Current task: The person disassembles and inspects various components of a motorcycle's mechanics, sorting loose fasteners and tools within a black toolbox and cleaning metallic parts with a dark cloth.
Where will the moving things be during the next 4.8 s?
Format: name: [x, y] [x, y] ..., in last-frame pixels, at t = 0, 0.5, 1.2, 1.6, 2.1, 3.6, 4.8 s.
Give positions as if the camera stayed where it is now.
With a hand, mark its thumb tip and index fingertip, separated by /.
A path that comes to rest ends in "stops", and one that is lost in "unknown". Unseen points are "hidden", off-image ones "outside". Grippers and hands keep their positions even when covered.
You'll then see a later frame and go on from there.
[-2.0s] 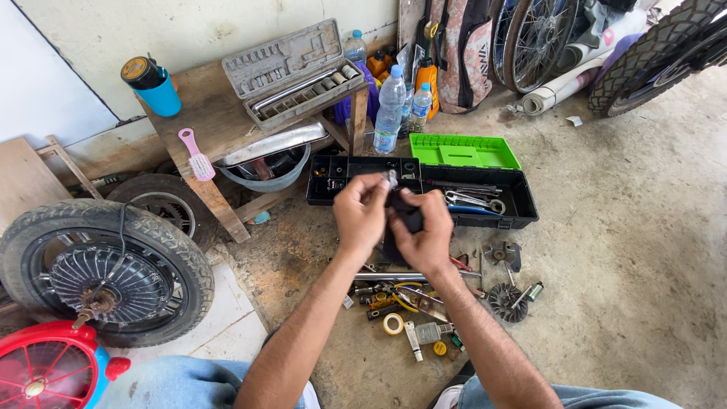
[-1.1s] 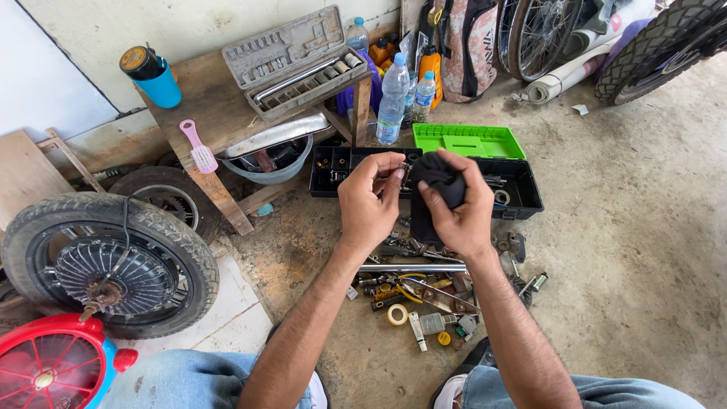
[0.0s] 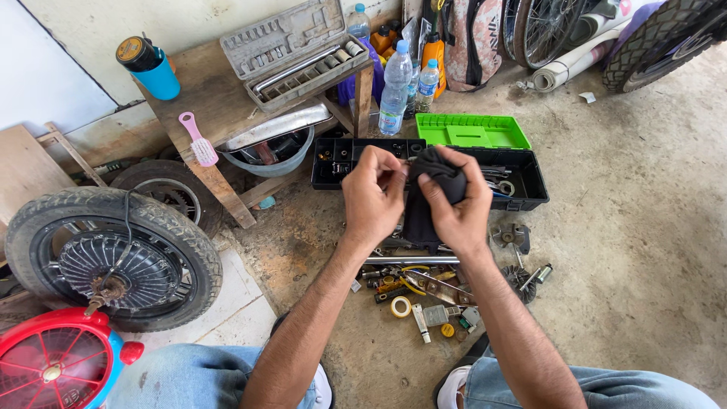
black cloth with white lettering: [432, 191] [409, 197] [409, 204] [421, 240] [441, 268] [436, 258] [436, 258]
small flat silver metal piece: [406, 166] [386, 166] [391, 162] [384, 178] [379, 188] [401, 172] [399, 166]
left hand: [404, 166]/[396, 167] [387, 168]/[377, 170] [387, 159]/[376, 165] [378, 173]/[386, 161] [375, 188]/[379, 181] [398, 177]/[393, 171] [354, 237]/[352, 233]
right hand: [424, 176]/[440, 151] [399, 189]/[414, 163] [400, 198]/[414, 170] [411, 229]/[419, 208] [424, 234]/[435, 227] [410, 174]/[410, 171] [405, 202]/[410, 203]

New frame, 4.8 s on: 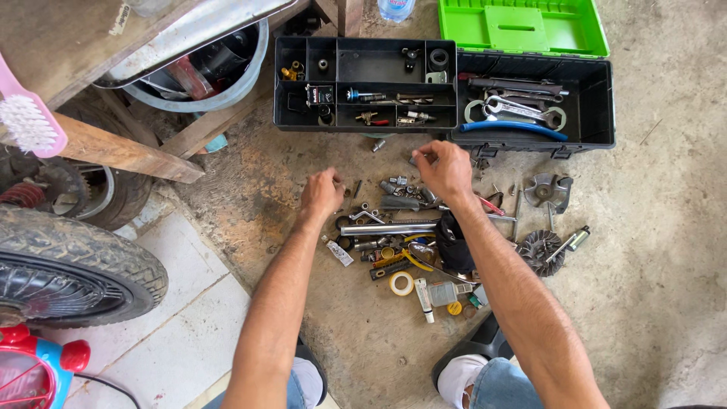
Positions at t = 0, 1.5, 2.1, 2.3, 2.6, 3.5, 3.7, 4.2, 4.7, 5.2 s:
black cloth with white lettering: [453, 243] [457, 234] [530, 310] [583, 389] outside outside [560, 400] outside [469, 266] [453, 218]
small tarnished metal socket: [344, 191] [371, 163] [458, 182] [451, 222] [427, 207] [485, 249] [485, 251] [487, 258] [414, 166] [369, 165]
left hand: [342, 187]/[339, 182] [379, 172]/[376, 159] [474, 193]/[467, 176] [457, 229]/[462, 206] [443, 227]/[444, 181] [479, 256]/[490, 254] [479, 250]/[484, 248] [485, 268]/[498, 233] [412, 174]/[408, 156] [370, 168]/[363, 157]
right hand: [416, 155]/[423, 154] [456, 222]/[459, 207] [506, 198]/[521, 177] [543, 243]/[562, 212] [551, 282]/[572, 214] [534, 284]/[546, 240] [516, 290]/[508, 255] [615, 334]/[703, 274] [441, 222]/[481, 177] [435, 227]/[455, 193]

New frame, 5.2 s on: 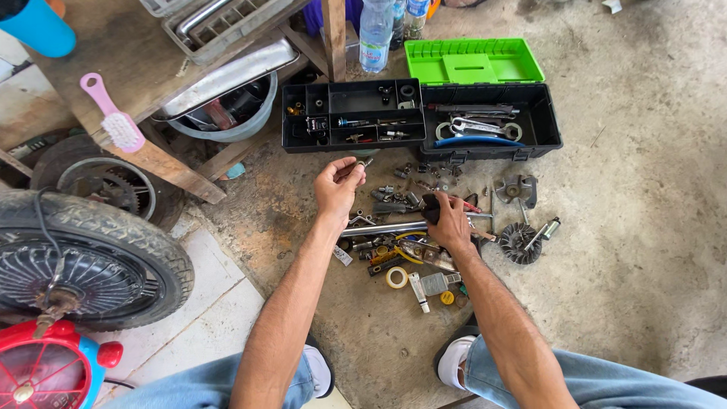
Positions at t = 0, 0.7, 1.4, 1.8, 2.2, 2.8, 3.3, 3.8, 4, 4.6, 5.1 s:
black cloth with white lettering: [436, 211] [441, 239] stops
small tarnished metal socket: [360, 166] [353, 174] [351, 169] [364, 161] [384, 132] [394, 143] [395, 148] [413, 173] [409, 167] [408, 169] [415, 178]
folded grey sandpaper: [391, 207] [391, 207] [394, 220] [411, 196] [448, 127] [482, 152] [440, 169] [429, 158] [430, 164] [434, 177] [433, 167]
left hand: [360, 167]/[355, 161] [353, 176]/[350, 169] [353, 173]/[351, 162] [363, 162]/[364, 150] [381, 134]/[384, 122] [388, 148]/[394, 128] [391, 154]/[396, 136] [413, 176]/[417, 169] [408, 170]/[412, 162] [409, 173]/[413, 165] [414, 180]/[421, 173]
right hand: [424, 224]/[437, 193] [399, 215]/[402, 200] [404, 225]/[403, 215] [404, 184]/[406, 184] [467, 104]/[444, 109] [469, 137]/[461, 135] [434, 159]/[433, 157] [423, 150]/[424, 153] [421, 159]/[422, 159] [424, 164]/[429, 159] [425, 153]/[428, 152]

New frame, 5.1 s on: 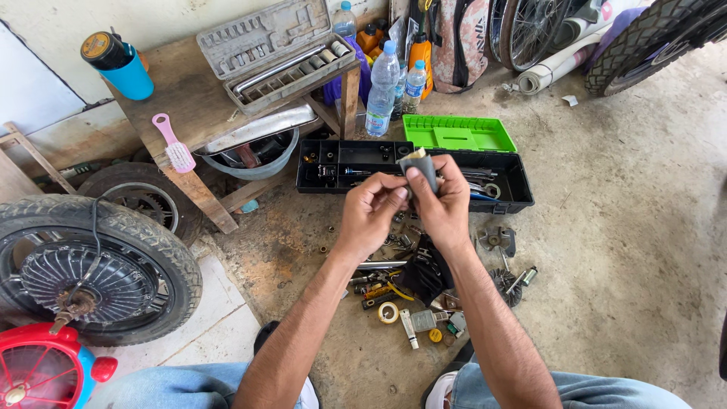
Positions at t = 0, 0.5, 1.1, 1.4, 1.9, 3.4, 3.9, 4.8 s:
small tarnished metal socket: [406, 190] [389, 176] [400, 192] [403, 190] [398, 189] [420, 190] [401, 176] [410, 183]
folded grey sandpaper: [418, 172] [433, 170] [415, 183] [416, 173] [414, 182] [433, 174] [426, 189] [430, 176]
left hand: [405, 191]/[410, 186] [388, 179]/[392, 163] [403, 190]/[390, 171] [407, 194]/[394, 176] [401, 190]/[388, 172] [422, 196]/[418, 193] [394, 179]/[398, 170] [408, 185]/[390, 175]
right hand: [413, 170]/[415, 170] [434, 171]/[433, 176] [412, 185]/[414, 184] [413, 176]/[416, 179] [407, 184]/[414, 186] [431, 179]/[436, 186] [426, 191]/[418, 194] [425, 179]/[431, 186]

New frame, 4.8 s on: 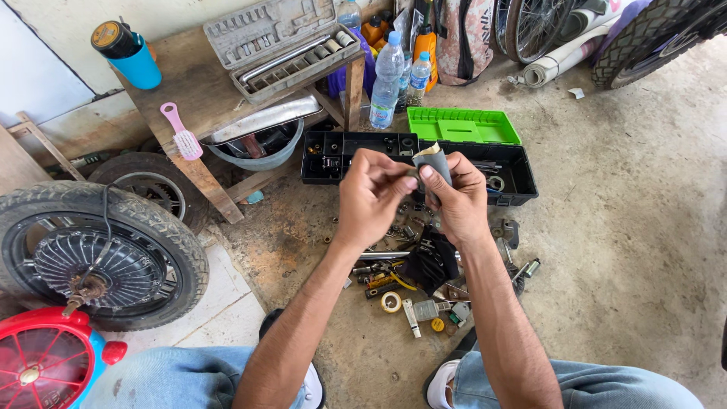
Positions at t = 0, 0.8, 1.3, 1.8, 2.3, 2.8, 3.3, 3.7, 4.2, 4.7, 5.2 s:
small tarnished metal socket: [412, 174] [406, 175] [410, 168] [413, 177] [398, 164] [396, 166] [410, 175] [403, 169] [408, 177] [398, 174] [402, 182]
folded grey sandpaper: [433, 167] [420, 167] [438, 159] [426, 158] [435, 156] [435, 157] [427, 164] [439, 160] [426, 162] [428, 163] [413, 163]
left hand: [411, 176]/[393, 166] [407, 177]/[410, 162] [407, 180]/[408, 157] [414, 183]/[415, 167] [392, 168]/[398, 161] [390, 171]/[397, 156] [411, 187]/[413, 168] [401, 180]/[402, 160] [408, 188]/[410, 175] [399, 184]/[397, 164] [402, 190]/[402, 172]
right hand: [428, 170]/[434, 177] [416, 169]/[424, 174] [438, 158]/[445, 166] [424, 161]/[431, 167] [438, 159]/[435, 160] [433, 165]/[434, 167] [423, 175]/[423, 173] [437, 167]/[436, 168] [423, 171]/[425, 176] [428, 170]/[425, 175] [412, 170]/[414, 174]

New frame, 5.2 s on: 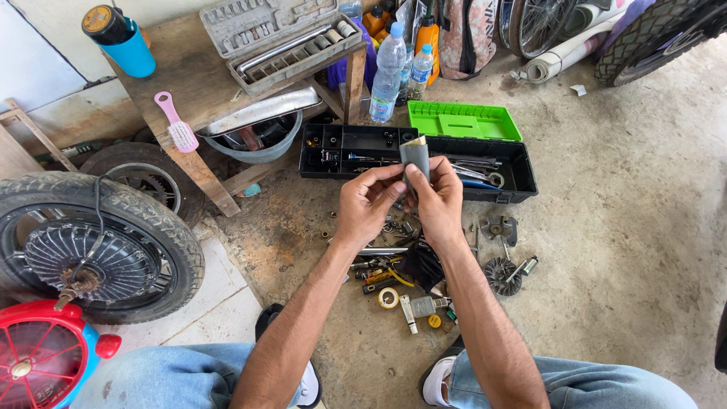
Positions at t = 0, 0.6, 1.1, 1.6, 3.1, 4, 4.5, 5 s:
black cloth with white lettering: [423, 261] [423, 261] [423, 261] [422, 255] [437, 178] [451, 187] [429, 175] [381, 180]
small tarnished metal socket: [403, 178] [401, 183] [369, 184] [363, 194] [421, 178] [409, 187] [410, 176] hidden
folded grey sandpaper: [415, 160] [415, 161] [405, 206] [384, 234] [384, 234] [384, 234] [384, 234] hidden
left hand: [403, 187]/[403, 169] [398, 188]/[392, 172] [371, 190]/[368, 180] [365, 197]/[367, 193] [422, 184]/[424, 179] [407, 194]/[412, 186] [413, 183]/[413, 178] [352, 145]/[355, 148]
right hand: [413, 167]/[416, 171] [415, 167]/[417, 173] [405, 216]/[407, 216] [425, 226]/[442, 217] [438, 157]/[432, 153] [457, 163]/[455, 154] [445, 167]/[456, 151] [391, 217]/[374, 198]

